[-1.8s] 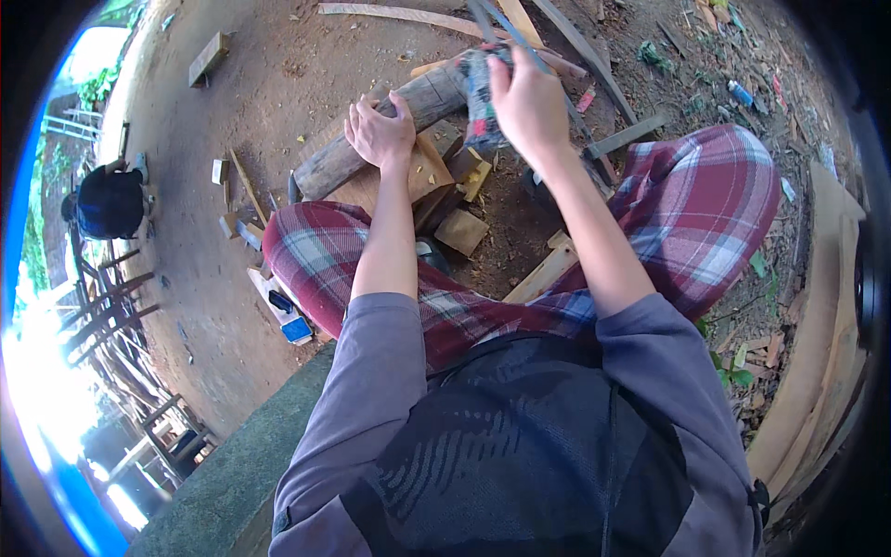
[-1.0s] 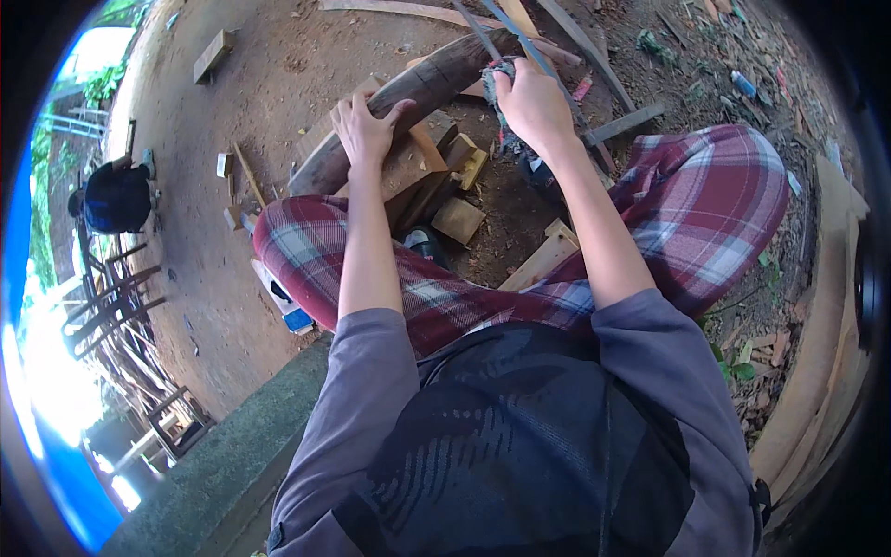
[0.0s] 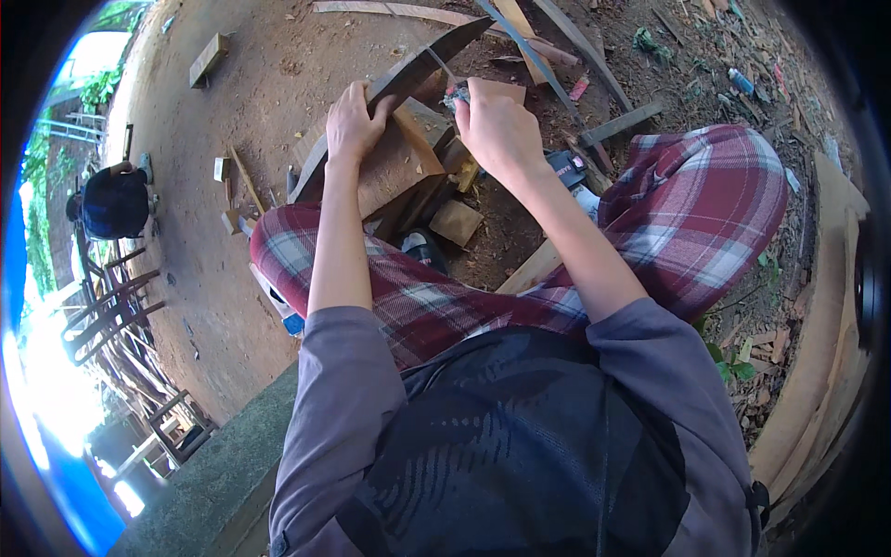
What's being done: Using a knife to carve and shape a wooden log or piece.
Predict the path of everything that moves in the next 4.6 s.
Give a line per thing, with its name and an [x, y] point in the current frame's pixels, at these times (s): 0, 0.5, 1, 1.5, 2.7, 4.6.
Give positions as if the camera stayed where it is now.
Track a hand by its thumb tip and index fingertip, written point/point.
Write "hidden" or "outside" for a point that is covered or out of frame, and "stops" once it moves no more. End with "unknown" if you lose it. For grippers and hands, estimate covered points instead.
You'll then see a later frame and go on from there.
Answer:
curved weathered wooden piece: [387, 88] [389, 91] [394, 91] [396, 92] [383, 115] [356, 128]
thin saw blade with cloth-wrapped grip: [455, 89] [449, 104] [453, 98] [450, 98] [452, 89] [410, 116]
left hand: [396, 98]/[368, 91] [405, 104]/[382, 89] [409, 105]/[390, 85] [414, 105]/[391, 77] [413, 113]/[397, 91] [369, 119]/[353, 116]
right hand: [457, 102]/[473, 98] [455, 119]/[468, 107] [468, 109]/[479, 104] [459, 112]/[471, 103] [452, 94]/[467, 89] [417, 125]/[427, 114]

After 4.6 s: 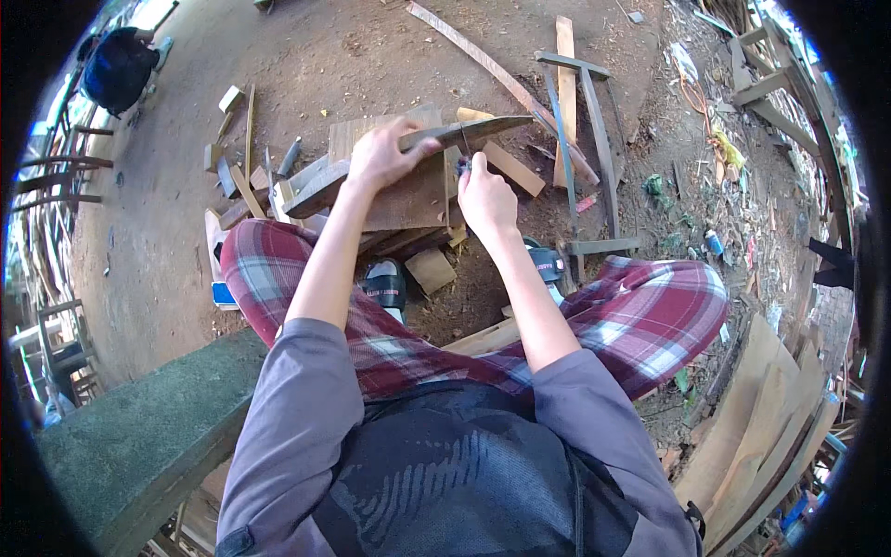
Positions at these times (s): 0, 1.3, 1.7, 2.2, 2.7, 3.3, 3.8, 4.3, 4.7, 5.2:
thin saw blade with cloth-wrapped grip: [464, 162] [464, 152] [486, 211] [479, 190] [465, 149] [475, 187] [474, 174] [466, 143] [484, 211] [498, 191]
left hand: [431, 143]/[413, 132] [426, 165]/[417, 140] [425, 165]/[411, 144] [428, 163]/[402, 142] [429, 160]/[415, 135] [425, 158]/[407, 135] [425, 157]/[413, 130] [428, 163]/[418, 135] [422, 158]/[418, 125] [426, 154]/[415, 125]
right hand: [465, 172]/[478, 168] [465, 159]/[476, 156] [489, 223]/[499, 217] [478, 200]/[490, 194] [468, 154]/[479, 152] [477, 194]/[489, 192] [474, 186]/[486, 184] [467, 149]/[478, 148] [485, 222]/[497, 220] [510, 196]/[518, 193]

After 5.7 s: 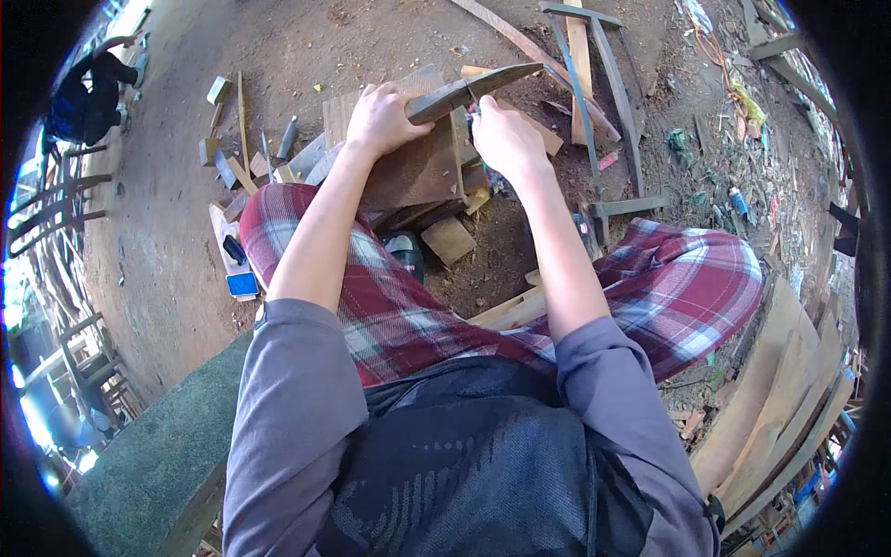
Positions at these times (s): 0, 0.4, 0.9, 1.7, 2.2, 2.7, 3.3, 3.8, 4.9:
thin saw blade with cloth-wrapped grip: [473, 109] [483, 125] [480, 122] [497, 171] [483, 135] [508, 181] [503, 201] [482, 134] [471, 109]
right hand: [483, 118]/[489, 117] [485, 134]/[498, 129] [483, 127]/[494, 125] [502, 183]/[516, 178] [483, 147]/[499, 142] [512, 193]/[526, 189] [506, 208]/[521, 206] [484, 142]/[501, 139] [472, 110]/[491, 114]

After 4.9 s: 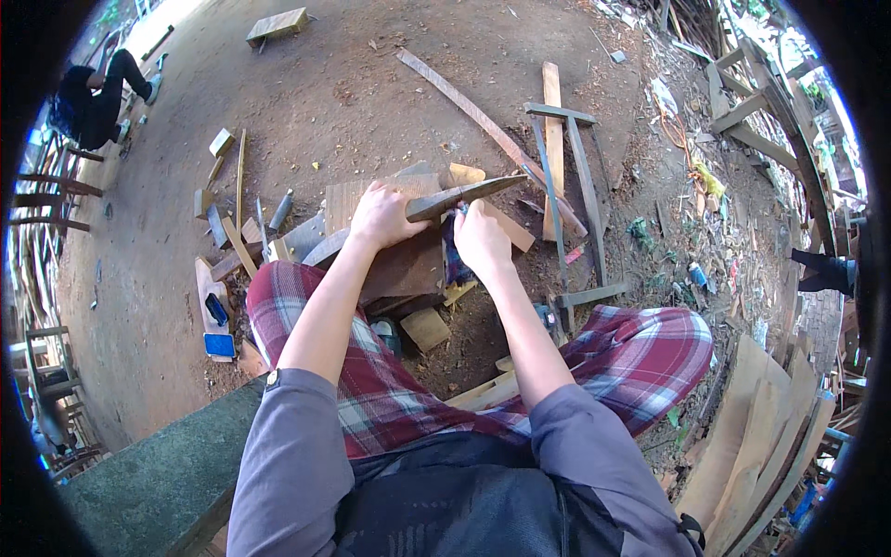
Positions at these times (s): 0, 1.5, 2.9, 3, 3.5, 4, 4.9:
thin saw blade with cloth-wrapped grip: [458, 212] [491, 289] [468, 220] [467, 219] [484, 254] [463, 212] [463, 217]
left hand: [427, 228]/[406, 208] [428, 226]/[415, 197] [429, 228]/[418, 197] [427, 224]/[412, 198] [428, 218]/[409, 193] [426, 227]/[411, 202] [436, 226]/[430, 195]
right hand: [459, 213]/[475, 217] [493, 288]/[511, 293] [466, 224]/[481, 228] [466, 226]/[482, 230] [484, 259]/[499, 265] [463, 215]/[476, 217] [463, 221]/[477, 222]

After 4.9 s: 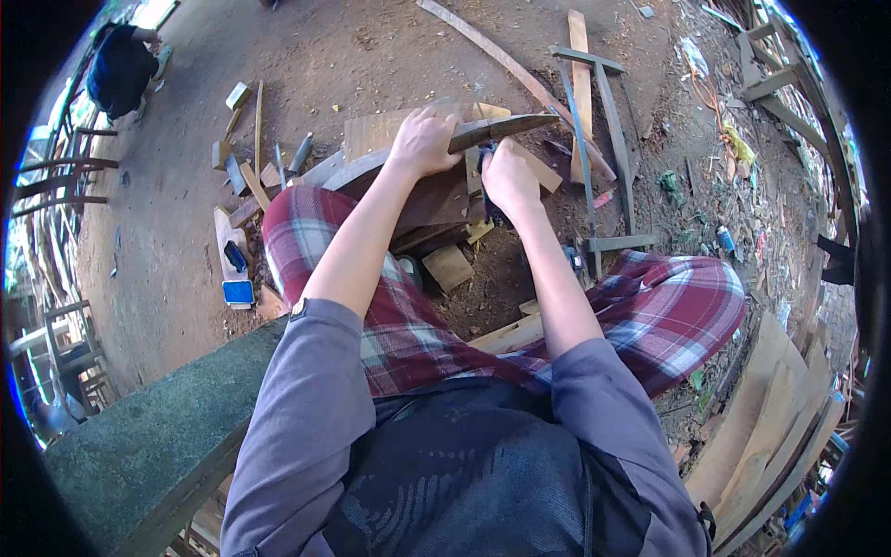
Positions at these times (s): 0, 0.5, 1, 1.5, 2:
thin saw blade with cloth-wrapped grip: [489, 149] [482, 143] [508, 199] [515, 188] [508, 163]
left hand: [460, 158]/[453, 128] [462, 153]/[448, 122] stops
right hand: [488, 153]/[503, 155] [483, 148]/[499, 151] [507, 206]/[526, 212] [517, 195]/[529, 201] [514, 182]/[512, 188]

